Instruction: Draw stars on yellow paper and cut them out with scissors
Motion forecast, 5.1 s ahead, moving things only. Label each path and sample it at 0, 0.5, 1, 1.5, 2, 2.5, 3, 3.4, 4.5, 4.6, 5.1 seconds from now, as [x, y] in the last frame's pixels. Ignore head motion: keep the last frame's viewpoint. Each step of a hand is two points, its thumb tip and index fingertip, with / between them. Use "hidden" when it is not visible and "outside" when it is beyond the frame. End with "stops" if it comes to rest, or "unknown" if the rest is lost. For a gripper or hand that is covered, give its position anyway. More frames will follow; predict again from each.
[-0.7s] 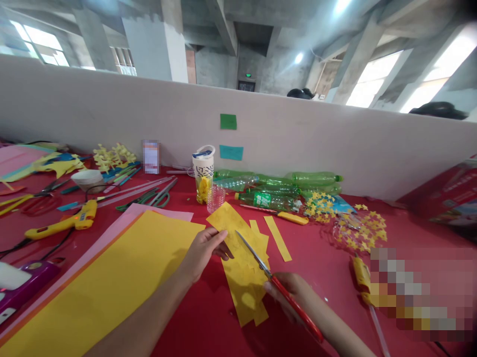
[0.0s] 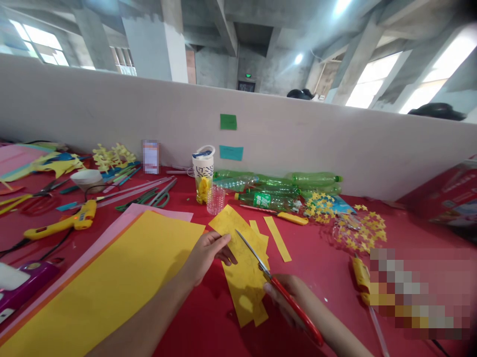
red-handled scissors: [273, 279] [272, 280] [272, 278] [271, 280] [271, 280] [270, 279] [270, 279] [277, 270] [274, 240] [274, 243] [273, 244]
wide yellow paper piece: [238, 239] [242, 244] [241, 245] [245, 251] [245, 257] [247, 260] [248, 268] [249, 268] [259, 277] [260, 281] [255, 279]
left hand: [232, 235]/[230, 246] [236, 240]/[236, 252] [229, 233]/[229, 244] [232, 237]/[233, 250] [235, 238]/[236, 252] [237, 241]/[238, 255] [240, 246]/[241, 261] [240, 247]/[236, 259] [249, 269]/[255, 251] [249, 269]/[254, 251] [254, 260]/[254, 244]
right hand: [261, 287]/[277, 304] [260, 288]/[276, 305] [261, 286]/[277, 302] [261, 288]/[277, 304] [259, 288]/[275, 303] [259, 285]/[272, 304] [260, 285]/[274, 304] [268, 273]/[279, 287] [282, 258]/[285, 249] [282, 257]/[284, 250] [290, 257]/[283, 254]

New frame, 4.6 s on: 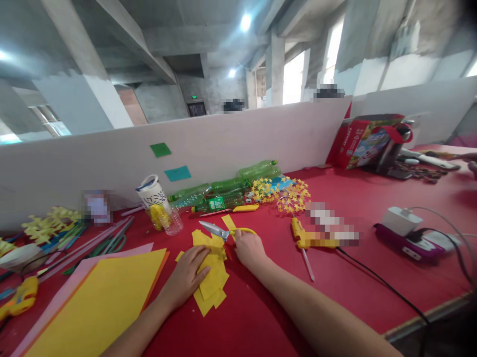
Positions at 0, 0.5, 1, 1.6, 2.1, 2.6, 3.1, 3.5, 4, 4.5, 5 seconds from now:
red-handled scissors: [227, 235] [227, 236] [241, 220] [213, 255] [233, 230] [228, 234] [224, 240] [226, 254] [223, 257] stops
wide yellow paper piece: [211, 271] [208, 271] [203, 288] stops
narrow yellow paper strip: [230, 224] [230, 224] [231, 231] [202, 249] [204, 272] [201, 271] [190, 251] [185, 257] [188, 258] stops
left hand: [206, 266]/[210, 250] [209, 257]/[211, 244] [215, 253]/[221, 244] [207, 246]/[211, 245] [214, 255]/[217, 261] [213, 252]/[219, 258] [194, 232]/[201, 239] [188, 235]/[193, 242] [191, 238]/[197, 241] stops
right hand: [235, 244]/[238, 237] [241, 241]/[237, 240] [239, 232]/[243, 233] [213, 265]/[217, 262] [223, 240]/[230, 252] [221, 247]/[226, 250] [216, 252]/[227, 252] [219, 267]/[234, 268] [215, 268]/[230, 273] [216, 264]/[227, 275] [213, 263]/[227, 276]

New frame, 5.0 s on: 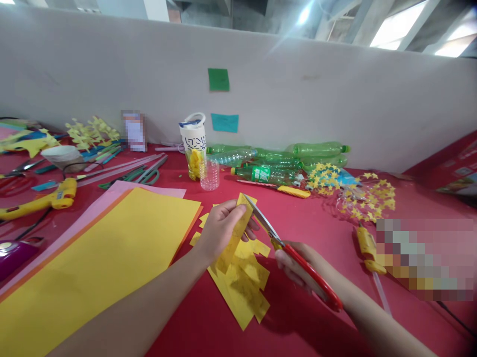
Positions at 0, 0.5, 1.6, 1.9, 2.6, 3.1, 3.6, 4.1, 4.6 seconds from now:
narrow yellow paper strip: [236, 232] [236, 232] [236, 232] [235, 230] [263, 243] [263, 243] [260, 244] [233, 222] [225, 201]
left hand: [247, 205]/[255, 214] [247, 206]/[254, 215] [247, 206]/[254, 219] [241, 202]/[244, 215] [245, 209]/[246, 220] [245, 209]/[245, 219] [244, 207]/[245, 218] [234, 197]/[235, 199] [253, 210]/[258, 226]
right hand: [274, 251]/[283, 271] [273, 250]/[282, 270] [272, 251]/[283, 270] [273, 251]/[285, 270] [273, 253]/[289, 281] [272, 254]/[286, 276] [271, 252]/[285, 272] stops

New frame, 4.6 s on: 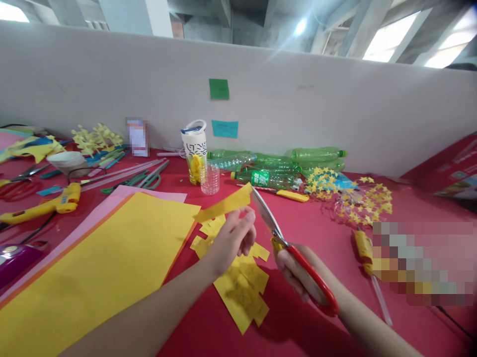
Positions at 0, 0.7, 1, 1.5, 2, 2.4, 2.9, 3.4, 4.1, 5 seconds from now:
red-handled scissors: [285, 245] [280, 251] [278, 254] [279, 254] [279, 253] [280, 254] [279, 253] [279, 254] [273, 256] [274, 257]
narrow yellow paper strip: [225, 205] [193, 215] [193, 207] [195, 204] [197, 198] [197, 195] [198, 194] [198, 196] [210, 251] [213, 251]
left hand: [252, 214]/[258, 230] [235, 203]/[243, 221] [235, 203]/[243, 220] [237, 207]/[244, 223] [236, 207]/[243, 224] [236, 207]/[240, 224] [236, 206]/[240, 224] [234, 205]/[240, 223] [240, 213]/[248, 227] [242, 213]/[250, 229]
right hand: [278, 249]/[285, 272] [269, 256]/[282, 275] [269, 261]/[279, 278] [272, 260]/[277, 278] [272, 258]/[280, 279] [270, 257]/[285, 279] [269, 257]/[283, 278] [268, 258]/[284, 278] [269, 261]/[272, 284] [267, 258]/[272, 287]

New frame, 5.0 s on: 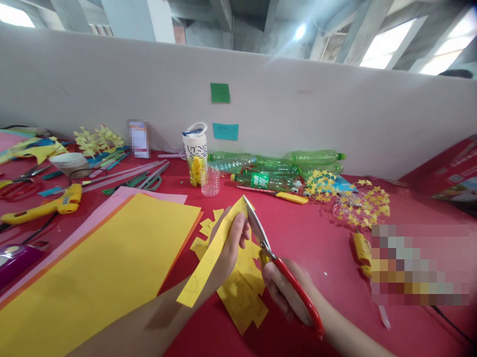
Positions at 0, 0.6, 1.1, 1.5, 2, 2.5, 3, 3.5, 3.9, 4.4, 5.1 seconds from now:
narrow yellow paper strip: [213, 252] [201, 214] [208, 178] [217, 174] [219, 173] [219, 173] [221, 173] [223, 173] [224, 173] [226, 174] [209, 187]
left hand: [242, 214]/[250, 231] [236, 209]/[243, 223] [232, 200]/[232, 208] [235, 203]/[233, 213] [233, 203]/[233, 211] [233, 204]/[233, 211] [232, 203]/[233, 212] [233, 204]/[234, 212] [232, 204]/[233, 213] [232, 204]/[232, 213] [240, 206]/[244, 222]
right hand: [266, 259]/[271, 288] [265, 256]/[274, 280] [264, 260]/[274, 283] [267, 262]/[274, 279] [267, 262]/[278, 281] [266, 261]/[278, 280] [268, 258]/[277, 279] [267, 259]/[279, 279] [266, 259]/[281, 277] [265, 260]/[283, 279] [269, 260]/[272, 279]

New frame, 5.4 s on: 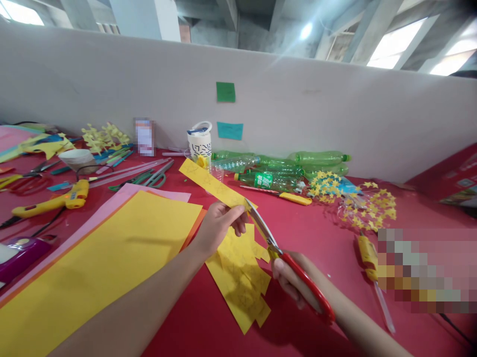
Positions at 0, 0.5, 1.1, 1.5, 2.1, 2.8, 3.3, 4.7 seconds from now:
narrow yellow paper strip: [215, 185] [215, 187] [215, 186] [244, 170] [252, 173] [263, 189] [266, 190] [260, 196]
left hand: [245, 206]/[249, 222] [245, 207]/[250, 224] [244, 206]/[249, 223] [238, 200]/[237, 207] [238, 200]/[237, 206] [241, 203]/[240, 214] stops

